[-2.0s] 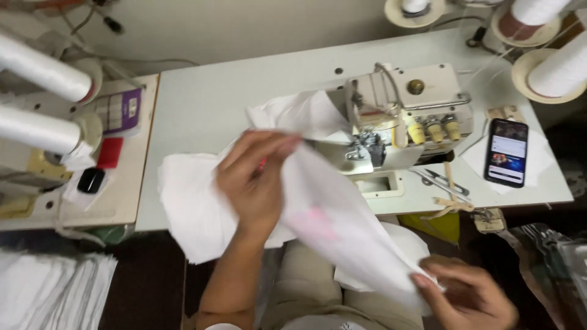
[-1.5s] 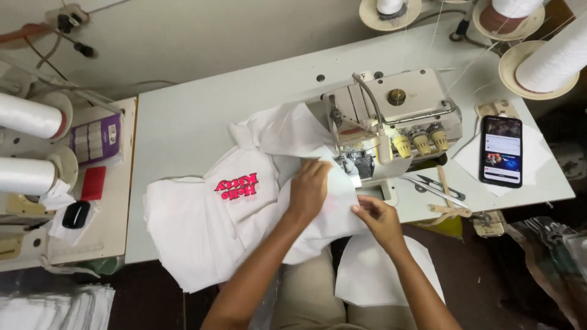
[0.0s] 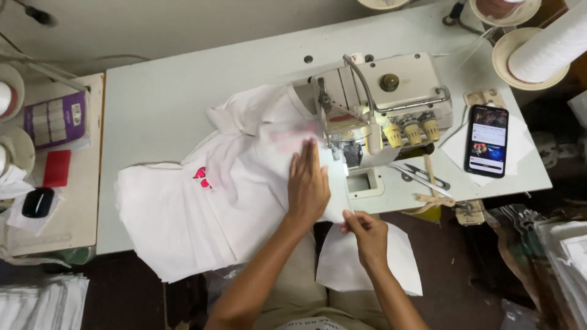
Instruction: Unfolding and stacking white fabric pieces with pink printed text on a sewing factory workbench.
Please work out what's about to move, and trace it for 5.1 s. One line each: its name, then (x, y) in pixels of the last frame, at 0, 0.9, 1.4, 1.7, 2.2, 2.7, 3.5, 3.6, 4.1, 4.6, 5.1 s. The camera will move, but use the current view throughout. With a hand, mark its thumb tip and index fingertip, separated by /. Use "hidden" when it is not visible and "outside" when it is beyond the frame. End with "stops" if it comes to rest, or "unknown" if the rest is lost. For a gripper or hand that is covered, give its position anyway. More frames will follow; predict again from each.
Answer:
white fabric piece with pink print showing through: (277, 170) (267, 139) (280, 103) stops
white Hello Kitty fabric panel: (179, 218) (179, 218) (179, 218) (190, 212) (202, 219) (280, 235) (248, 220) stops
plain white fabric panel: (360, 261) (360, 261) (360, 261) (360, 261) (360, 261) (360, 261) (360, 261) (371, 254) (378, 258) (371, 266) outside
left hand: (325, 167)/(313, 141) (279, 176)/(303, 200) (234, 145)/(229, 140) (241, 163)/(247, 161) (171, 193)/(173, 195) (312, 176)/(314, 168) (326, 284)/(329, 279) (325, 279)/(324, 281) (325, 277)/(327, 269) (342, 261)/(346, 260) (296, 250)/(299, 249)
right hand: (345, 212)/(342, 217) (376, 218)/(372, 230) (343, 239)/(344, 256) (294, 232)/(301, 246) (232, 232)/(229, 225) (327, 249)/(329, 251) (377, 255)/(376, 248) (377, 259)/(374, 253) (350, 295)/(345, 280) (356, 291)/(361, 268) (403, 318)/(393, 306)

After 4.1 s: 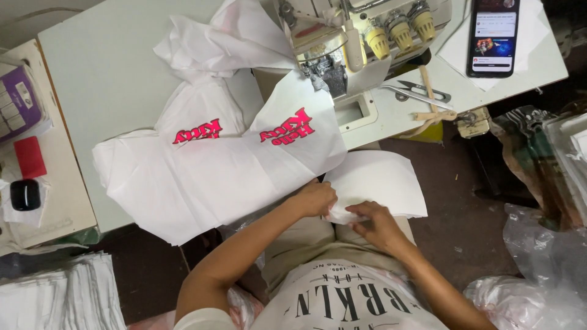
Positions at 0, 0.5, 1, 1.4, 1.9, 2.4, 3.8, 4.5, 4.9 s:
white Hello Kitty fabric panel: (240, 174) (240, 174) (240, 174) (270, 189) (280, 164) (310, 201) (271, 154) (285, 140) (247, 134)
plain white fabric panel: (374, 185) (368, 192) (349, 242) (276, 195) (279, 169) (298, 254) (270, 153) (284, 140) (247, 133)
left hand: (327, 213)/(329, 206) (342, 196)/(346, 194) (283, 192)/(287, 191) (293, 74)/(288, 79) (289, 98)/(281, 101) (209, 175)/(208, 172) (317, 112)/(311, 93) (280, 134)/(258, 116) (294, 127)/(281, 98)
right hand: (353, 226)/(347, 213) (358, 221)/(361, 199) (403, 239)/(392, 229) (341, 179)/(336, 177) (329, 161)/(328, 159) (391, 210)/(387, 203) (334, 129)/(333, 127) (318, 122)/(321, 122) (331, 149)/(331, 150)

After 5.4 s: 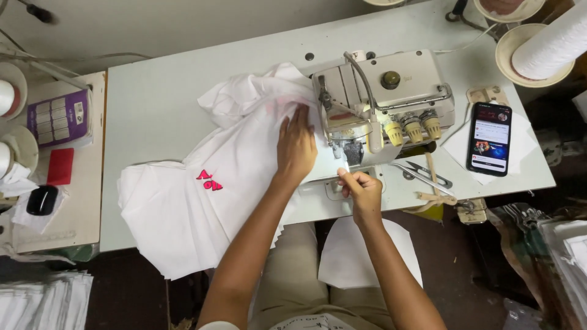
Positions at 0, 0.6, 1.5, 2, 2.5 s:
white Hello Kitty fabric panel: (266, 156) (259, 155) (258, 115) stops
plain white fabric panel: (269, 156) (262, 155) (258, 115) stops
white Hello Kitty fabric panel: (179, 215) (179, 215) (179, 215) (165, 230) (186, 250)
left hand: (310, 129)/(305, 106) (277, 174)/(301, 192) (243, 140)/(233, 135) (224, 173)/(224, 176) (272, 176)/(274, 176)
right hand: (339, 172)/(340, 184) (374, 220)/(377, 238) (348, 235)/(353, 254) (243, 221)/(245, 198) (286, 235)/(288, 227)

